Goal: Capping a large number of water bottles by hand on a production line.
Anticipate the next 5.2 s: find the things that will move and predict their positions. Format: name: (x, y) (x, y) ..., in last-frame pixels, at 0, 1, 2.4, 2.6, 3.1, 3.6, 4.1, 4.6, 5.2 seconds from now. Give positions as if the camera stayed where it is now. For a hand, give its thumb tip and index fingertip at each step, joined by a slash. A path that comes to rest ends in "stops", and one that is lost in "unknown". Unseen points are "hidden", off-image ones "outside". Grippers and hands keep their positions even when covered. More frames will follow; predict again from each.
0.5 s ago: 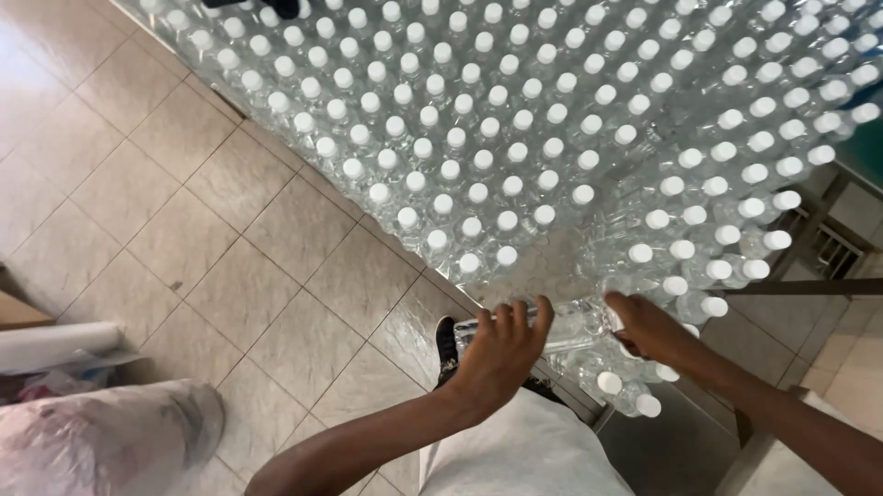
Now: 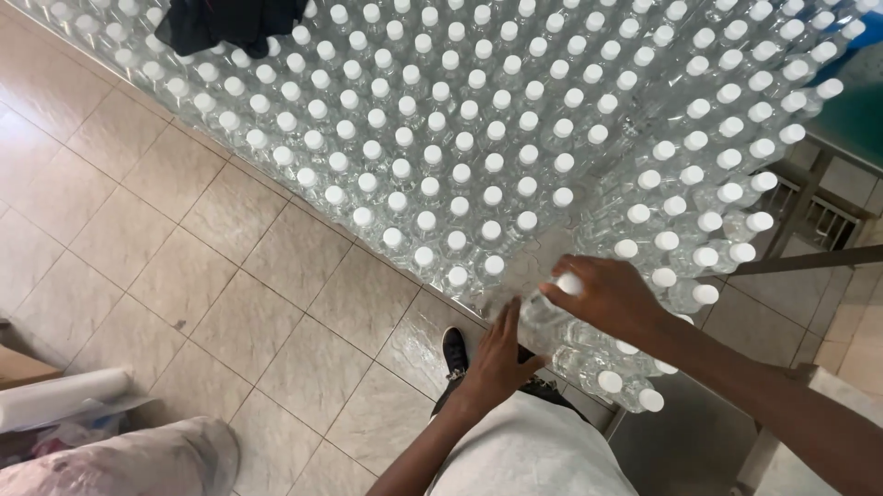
clear water bottle with white cap: (549, 309) (521, 272) stops
clear water bottle with white cap: hidden (599, 339) (547, 308) (553, 308) (561, 312) (574, 328) (581, 334) (575, 335) (544, 403)
left hand: (552, 358)/(520, 295) (467, 311)/(450, 303) (573, 312)/(573, 316) (581, 313)/(577, 314) (580, 332)/(577, 314) (563, 385)/(562, 312) (546, 392)/(557, 341) (545, 387)/(565, 349) (523, 412)/(574, 405)
right hand: (547, 289)/(557, 276) (622, 357)/(624, 330) (664, 278)/(655, 241) (656, 277)/(643, 251) (631, 277)/(620, 248) (618, 302)/(659, 333) (635, 346)/(626, 312) (635, 345)/(630, 299) (614, 385)/(642, 386)

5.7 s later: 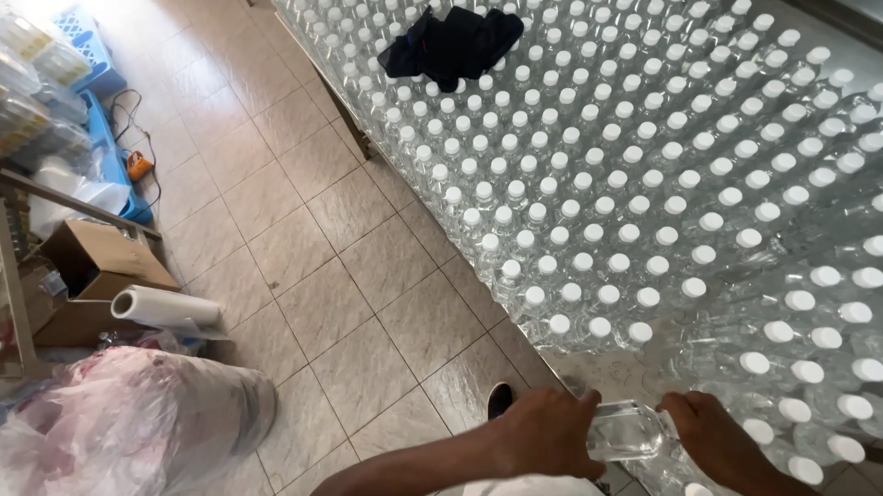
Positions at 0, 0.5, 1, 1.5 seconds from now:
clear water bottle with white cap: (610, 431) (602, 422) (595, 380) (595, 375)
left hand: (602, 470)/(593, 406) (604, 457)/(601, 396) (589, 395)/(589, 385) (579, 398)/(584, 400)
right hand: (669, 410)/(679, 430) (646, 410)/(638, 400) (614, 380)/(614, 360) outside/(722, 481)

